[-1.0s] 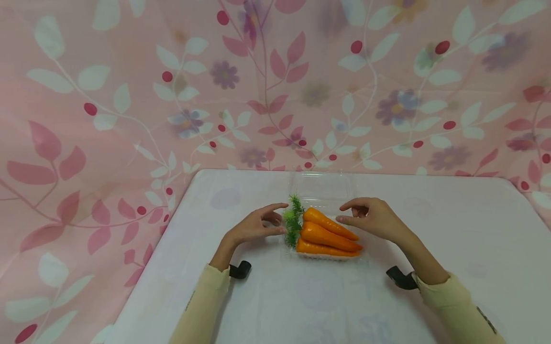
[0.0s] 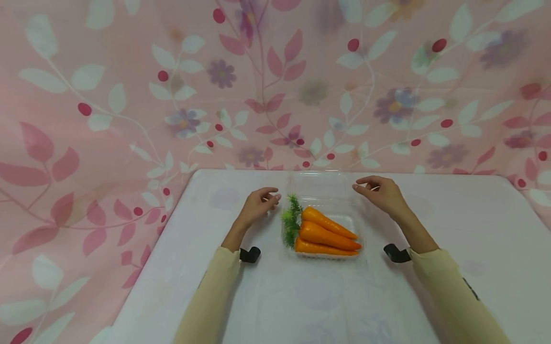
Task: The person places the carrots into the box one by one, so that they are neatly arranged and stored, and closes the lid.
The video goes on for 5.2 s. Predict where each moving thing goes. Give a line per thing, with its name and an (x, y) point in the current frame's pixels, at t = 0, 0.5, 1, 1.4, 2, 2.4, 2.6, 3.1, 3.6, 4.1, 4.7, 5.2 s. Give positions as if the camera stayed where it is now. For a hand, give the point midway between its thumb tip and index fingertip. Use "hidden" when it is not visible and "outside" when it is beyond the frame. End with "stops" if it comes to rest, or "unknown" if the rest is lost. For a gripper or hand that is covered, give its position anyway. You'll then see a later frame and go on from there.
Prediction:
left hand: (277, 193) (281, 190) (284, 188) (284, 187) (284, 186) (284, 185) (283, 184) (284, 183) (283, 183) (280, 186) (278, 199) (276, 216)
right hand: (355, 185) (358, 185) (357, 189) (355, 189) (356, 187) (357, 185) (357, 184) (359, 183) (361, 184) (364, 190) (369, 203) (367, 215)

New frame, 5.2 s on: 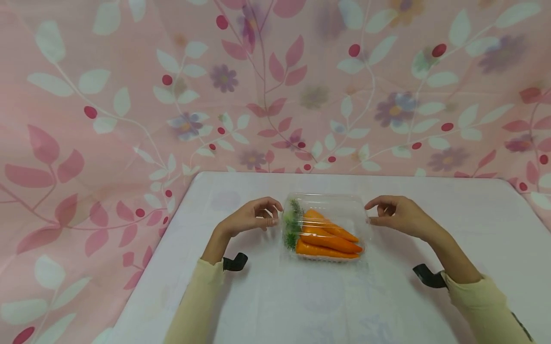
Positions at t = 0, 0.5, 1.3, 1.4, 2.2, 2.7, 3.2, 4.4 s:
left hand: (277, 218) (277, 228) (279, 231) (280, 231) (279, 239) (279, 250) (281, 251) (282, 255)
right hand: (368, 218) (365, 222) (367, 225) (367, 226) (370, 241) (371, 254) (371, 257) (367, 261)

